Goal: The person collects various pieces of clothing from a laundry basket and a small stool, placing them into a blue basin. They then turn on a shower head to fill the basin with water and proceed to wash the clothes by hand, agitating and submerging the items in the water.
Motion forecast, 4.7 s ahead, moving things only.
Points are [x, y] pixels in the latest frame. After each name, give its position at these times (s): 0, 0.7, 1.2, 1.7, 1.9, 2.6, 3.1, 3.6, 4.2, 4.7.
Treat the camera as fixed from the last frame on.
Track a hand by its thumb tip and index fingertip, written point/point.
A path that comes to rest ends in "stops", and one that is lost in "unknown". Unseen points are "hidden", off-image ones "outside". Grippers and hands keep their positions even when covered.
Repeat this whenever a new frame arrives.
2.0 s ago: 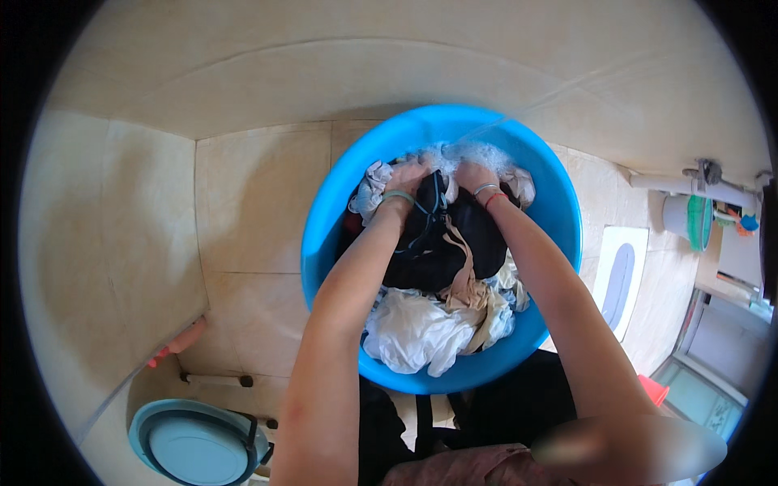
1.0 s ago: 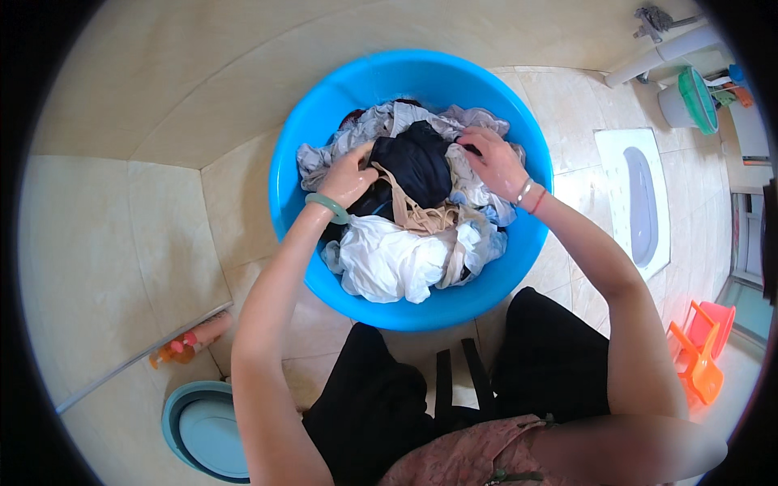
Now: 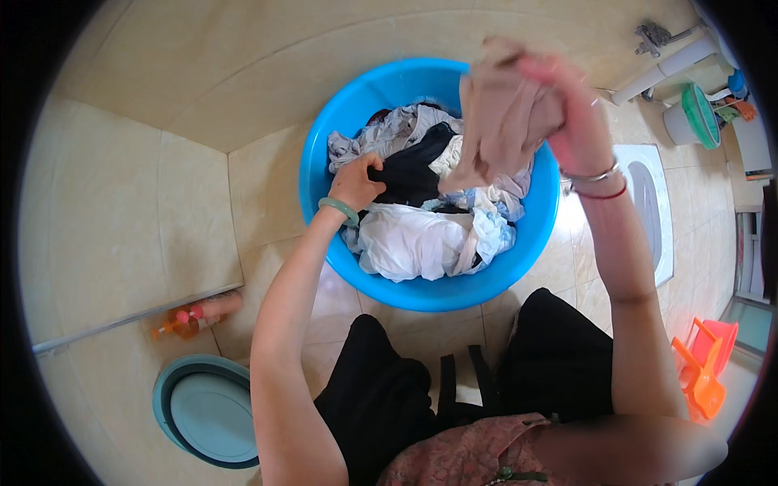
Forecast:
tan strappy garment: [504, 115] [416, 103] stops
white shirt: [411, 242] [411, 242] [411, 242] [411, 242] [407, 239] [443, 168] [439, 156] [472, 93] [438, 247] [431, 262]
small cream cloth: [467, 253] [467, 253] [467, 253] [467, 253] [467, 253] [504, 245] [505, 234] stops
dark navy garment: [410, 170] [407, 173] [404, 176] [383, 164] [378, 179] stops
left hand: [381, 187]/[375, 170] [403, 202]/[403, 164] [389, 162]/[389, 144] [372, 180]/[375, 153] [420, 158]/[418, 122] [408, 183]/[412, 150] [395, 143]/[398, 135] [297, 21]/outside [421, 250]/[423, 211] [429, 269]/[434, 252]
right hand: [527, 63]/[521, 73] [461, 147]/[464, 116] [462, 191]/[449, 146] [440, 211]/[433, 190] [425, 224]/[430, 212] [517, 108]/[504, 117] [483, 134]/[480, 117] [622, 68]/[594, 35] [443, 226]/[429, 181] [455, 270]/[432, 238]

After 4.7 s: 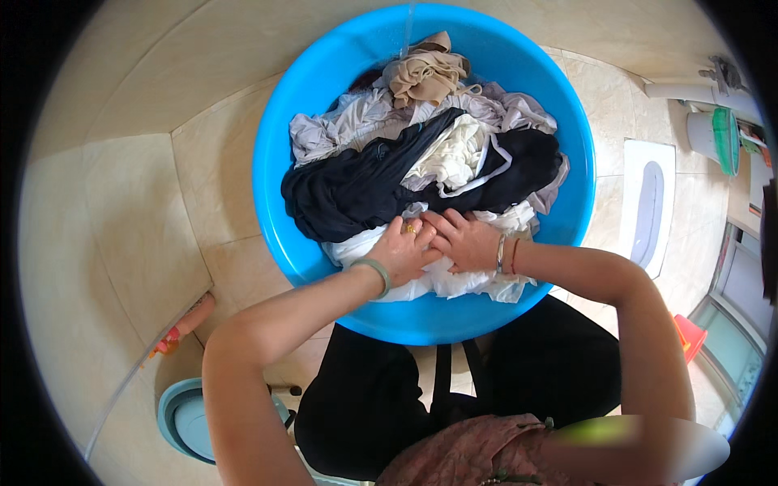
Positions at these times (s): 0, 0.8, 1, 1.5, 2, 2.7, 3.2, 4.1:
tan strappy garment: [425, 73] [425, 73] [413, 74] [443, 68] [451, 73] [442, 65] stops
left hand: [423, 271]/[429, 251] [427, 202]/[427, 172] [389, 127]/[379, 92] [382, 113]/[375, 82] [393, 117]/[396, 85] [393, 102]/[388, 79] [432, 131]/[431, 94] [393, 141]/[365, 99]
right hand: [451, 272]/[428, 235] [444, 180]/[433, 152] [415, 103]/[424, 73] [450, 76]/[468, 93] [410, 105]/[407, 85] [464, 118]/[464, 87] [486, 140]/[495, 111] [444, 113]/[448, 80]

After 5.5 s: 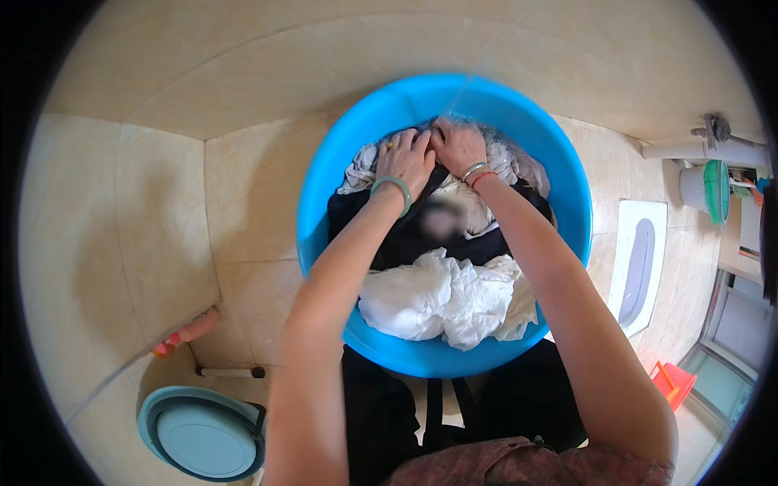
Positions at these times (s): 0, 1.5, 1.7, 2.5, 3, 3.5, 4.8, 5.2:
white shirt: [435, 299] [406, 286] [410, 282] [439, 299] stops
small cream cloth: [519, 306] [519, 306] [519, 306] [551, 242] [437, 172] [430, 143] [417, 138] [417, 138]
left hand: [432, 157]/[427, 134] [440, 305]/[456, 258] [440, 304]/[456, 257] [471, 254]/[435, 188] [419, 196]/[417, 163] [426, 158]/[418, 135] [414, 192]/[389, 157] [437, 310]/[441, 255]
right hand: [433, 132]/[438, 130] [468, 307]/[457, 261] [497, 285]/[482, 258] [595, 233]/[611, 226] [447, 203]/[447, 174] [436, 154]/[439, 142] [419, 171]/[419, 136] [453, 274]/[443, 242]

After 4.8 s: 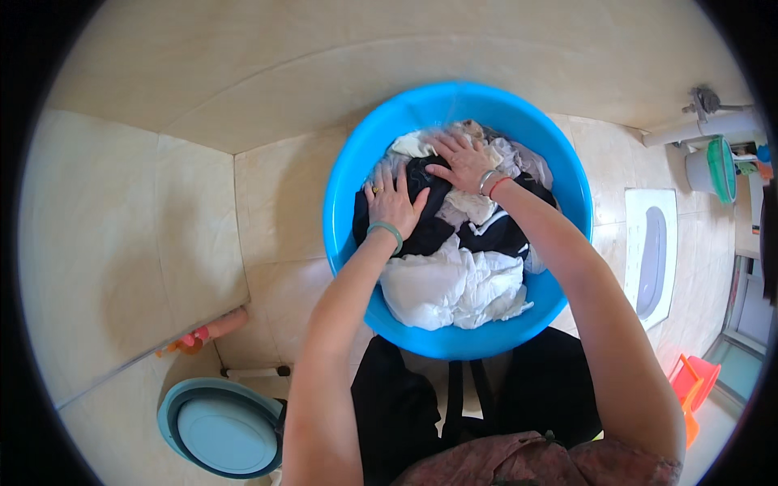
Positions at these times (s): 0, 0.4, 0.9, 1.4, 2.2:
white shirt: [452, 288] [459, 289] [454, 294] [464, 301] [460, 283]
left hand: [425, 193]/[401, 163] [453, 300]/[454, 248] [437, 292]/[442, 268] [454, 294]/[456, 273] [439, 308]/[451, 290]
right hand: [429, 173]/[426, 142] [466, 265]/[455, 235] [470, 295]/[456, 254] [479, 306]/[469, 257] [468, 310]/[456, 277]

